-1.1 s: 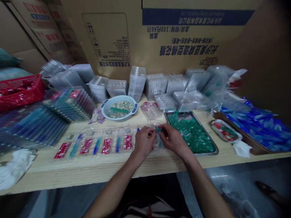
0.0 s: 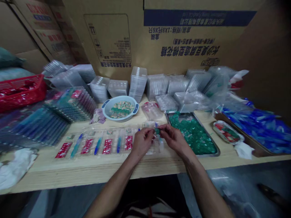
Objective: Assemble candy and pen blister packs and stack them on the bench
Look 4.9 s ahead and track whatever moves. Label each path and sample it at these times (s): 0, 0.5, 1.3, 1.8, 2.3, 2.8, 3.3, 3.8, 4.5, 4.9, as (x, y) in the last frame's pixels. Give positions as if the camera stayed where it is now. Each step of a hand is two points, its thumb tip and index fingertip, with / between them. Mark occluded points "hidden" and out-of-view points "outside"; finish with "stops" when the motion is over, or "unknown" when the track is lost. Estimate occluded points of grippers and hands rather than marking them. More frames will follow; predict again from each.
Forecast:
clear plastic blister tray: (154, 140) (152, 138) (154, 136) (151, 140) (149, 137) (146, 135) (154, 135) (151, 136) (149, 135) (154, 135)
small green candy packet: (157, 131) (159, 129) (162, 127) (157, 131) (154, 133) (148, 127) (156, 127) (153, 128) (151, 127) (156, 128)
small green candy packet: hidden hidden hidden hidden hidden hidden (178, 127) (159, 134) (152, 132) (157, 132)
left hand: (154, 132)/(156, 131) (152, 134)/(152, 124) (155, 133)/(153, 127) (155, 132)/(154, 130) (153, 133)/(154, 130) (148, 132)/(145, 129) (154, 135)/(152, 128) (152, 135)/(149, 128) (149, 135)/(146, 128) (153, 136)/(151, 129)
right hand: (160, 131)/(157, 130) (162, 131)/(158, 128) (166, 129)/(162, 126) (161, 134)/(157, 131) (156, 136)/(152, 134) (183, 132)/(180, 129) (179, 128)/(176, 124) (163, 135)/(160, 133) (170, 131)/(165, 128) (183, 131)/(181, 129)

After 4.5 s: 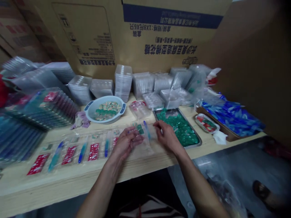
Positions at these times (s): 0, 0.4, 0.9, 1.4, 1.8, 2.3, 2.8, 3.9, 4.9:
clear plastic blister tray: (138, 135) (143, 134) (145, 139) (139, 136) (138, 131) (140, 136) (139, 137) (137, 132) (141, 130)
small green candy packet: (139, 127) (144, 127) (147, 130) (142, 125) hidden hidden hidden (139, 123) (142, 124)
small green candy packet: (141, 131) (146, 131) (148, 134) hidden hidden hidden hidden (141, 127) (143, 128)
small green candy packet: hidden hidden (159, 127) (144, 129) (141, 129) (143, 130) (143, 131) (144, 133) (145, 133)
left hand: (138, 135)/(135, 128) (142, 136)/(139, 129) (144, 136)/(137, 124) (145, 131)/(144, 130) (140, 133)/(144, 132) (141, 134)/(143, 134) (142, 133)/(141, 133) (136, 131)/(125, 121) (142, 132)/(139, 126)
right hand: (158, 128)/(154, 126) (171, 127)/(169, 126) (159, 126)/(157, 127) (145, 131)/(145, 130) (144, 132)/(140, 129) (143, 133)/(148, 134) (147, 133)/(141, 130) (146, 136)/(145, 133) (173, 125)/(170, 124)

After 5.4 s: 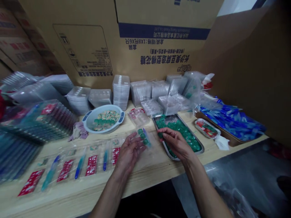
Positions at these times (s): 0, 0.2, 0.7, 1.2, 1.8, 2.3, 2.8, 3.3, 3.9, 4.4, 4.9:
clear plastic blister tray: (140, 140) (139, 140) (136, 142) (133, 144) (134, 144) (135, 144) (136, 140) (136, 142) (136, 139) stops
small green candy packet: (140, 131) (138, 132) (137, 134) (134, 135) (136, 135) (136, 136) (137, 135) (138, 135) (137, 134) stops
small green candy packet: (143, 136) (141, 136) (138, 138) (136, 140) (138, 140) (138, 141) hidden hidden hidden hidden hidden
small green candy packet: (145, 142) (144, 142) (141, 144) (138, 146) (139, 146) (141, 147) hidden hidden hidden hidden hidden
small green candy packet: (160, 134) (154, 135) (140, 142) (145, 140) (141, 149) (145, 143) (141, 141) (143, 144) (142, 143) hidden hidden
left hand: (140, 141)/(136, 133) (140, 139)/(135, 134) (141, 143)/(133, 134) (133, 139)/(132, 136) (130, 140)/(132, 136) (136, 141)/(125, 129) (140, 144)/(142, 143) (139, 146)/(141, 144) (141, 146)/(143, 145) stops
right hand: (162, 134)/(157, 132) (156, 135)/(152, 132) (147, 143)/(138, 141) (146, 141)/(143, 137) (146, 153)/(139, 153) (145, 140)/(146, 139) (143, 145)/(142, 141) (147, 145)/(141, 142) (146, 145)/(141, 142) (145, 145)/(139, 143) (146, 143)/(142, 140)

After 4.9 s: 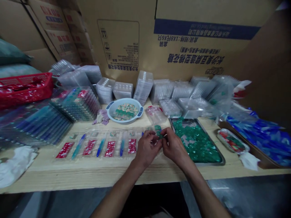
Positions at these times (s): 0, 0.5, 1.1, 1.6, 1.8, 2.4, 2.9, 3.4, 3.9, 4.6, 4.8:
clear plastic blister tray: (155, 131) (155, 133) (157, 133) (154, 134) (153, 133) (152, 132) (153, 131) (151, 129) (163, 133) stops
small green candy packet: (157, 127) (157, 128) (159, 127) (155, 125) (153, 124) (151, 123) (152, 121) (153, 119) (167, 124) stops
small green candy packet: hidden (159, 133) (160, 131) (158, 130) (156, 129) (154, 127) (155, 126) (154, 124) (167, 128) hidden hidden
small green candy packet: hidden (160, 138) (161, 137) (161, 136) (159, 134) (158, 132) (158, 132) (155, 129) (167, 133) hidden hidden
small green candy packet: hidden hidden hidden (166, 138) (163, 140) (165, 137) (161, 137) (156, 134) (168, 138) (167, 142) (165, 142)
small green candy packet: hidden hidden hidden hidden hidden hidden hidden hidden (187, 131) (166, 133) (164, 133)
left hand: (159, 140)/(160, 141) (156, 140)/(159, 142) (159, 135)/(161, 137) (154, 134)/(155, 129) (152, 133)/(152, 127) (150, 131)/(150, 126) (153, 132)/(139, 120) (152, 132)/(151, 127) (166, 135)/(161, 127) (166, 136)/(168, 135) (164, 136)/(167, 136)
right hand: (164, 139)/(161, 135) (167, 139)/(163, 138) (163, 136)/(163, 136) (169, 139)/(167, 136) (166, 141)/(164, 140) (168, 136)/(167, 138) (163, 139)/(161, 137) (181, 135)/(177, 130) (187, 132)/(185, 130) (169, 137)/(162, 131) (167, 137)/(159, 133)

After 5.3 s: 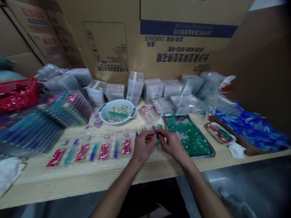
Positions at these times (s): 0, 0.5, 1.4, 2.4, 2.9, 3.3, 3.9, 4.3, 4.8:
clear plastic blister tray: (155, 136) (154, 133) (150, 127) (150, 129) (142, 125) (118, 114) stops
small green candy packet: (160, 127) (159, 125) (153, 117) (151, 118) (142, 114) hidden hidden hidden hidden
small green candy packet: hidden hidden (154, 122) (152, 122) (144, 119) hidden hidden hidden hidden
small green candy packet: hidden hidden (154, 128) (153, 127) (145, 123) hidden hidden hidden hidden
small green candy packet: (157, 143) (157, 142) (155, 134) (154, 133) (147, 128) hidden hidden hidden hidden
small green candy packet: (156, 133) (155, 134) (164, 135) (155, 139) (148, 133) hidden hidden hidden hidden
left hand: (157, 137)/(158, 137) (154, 134)/(155, 135) (147, 133)/(146, 124) (147, 135)/(145, 125) (138, 129)/(134, 120) (118, 110)/(115, 106) (117, 138)/(120, 136) (119, 144)/(117, 138) (124, 143)/(125, 141)
right hand: (161, 136)/(154, 133) (158, 134)/(155, 133) (167, 137)/(164, 133) (160, 144)/(154, 139) (164, 143)/(157, 134) (169, 139)/(163, 133) (163, 136)/(158, 135) (140, 155)/(135, 147) (138, 155)/(133, 146)

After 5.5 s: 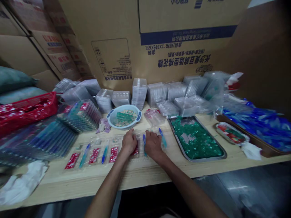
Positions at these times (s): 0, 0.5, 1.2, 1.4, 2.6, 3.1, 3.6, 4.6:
clear plastic blister tray: (140, 140) (140, 140) (157, 150) (152, 143) (153, 137) (144, 143) stops
small green candy packet: hidden hidden hidden (189, 126) (158, 132) (147, 138) stops
left hand: (134, 136)/(134, 130) (132, 132)/(129, 122) (160, 146)/(155, 149) (156, 142)/(151, 144) (156, 139)/(157, 134) (145, 139)/(149, 136) (144, 138)/(147, 137) (146, 137)/(147, 137)
right hand: (149, 143)/(146, 134) (152, 135)/(149, 127) (195, 132)/(193, 124) (192, 130)/(187, 127) (158, 130)/(159, 132) (150, 140)/(148, 138) (149, 140)/(146, 136) (150, 139)/(147, 139)

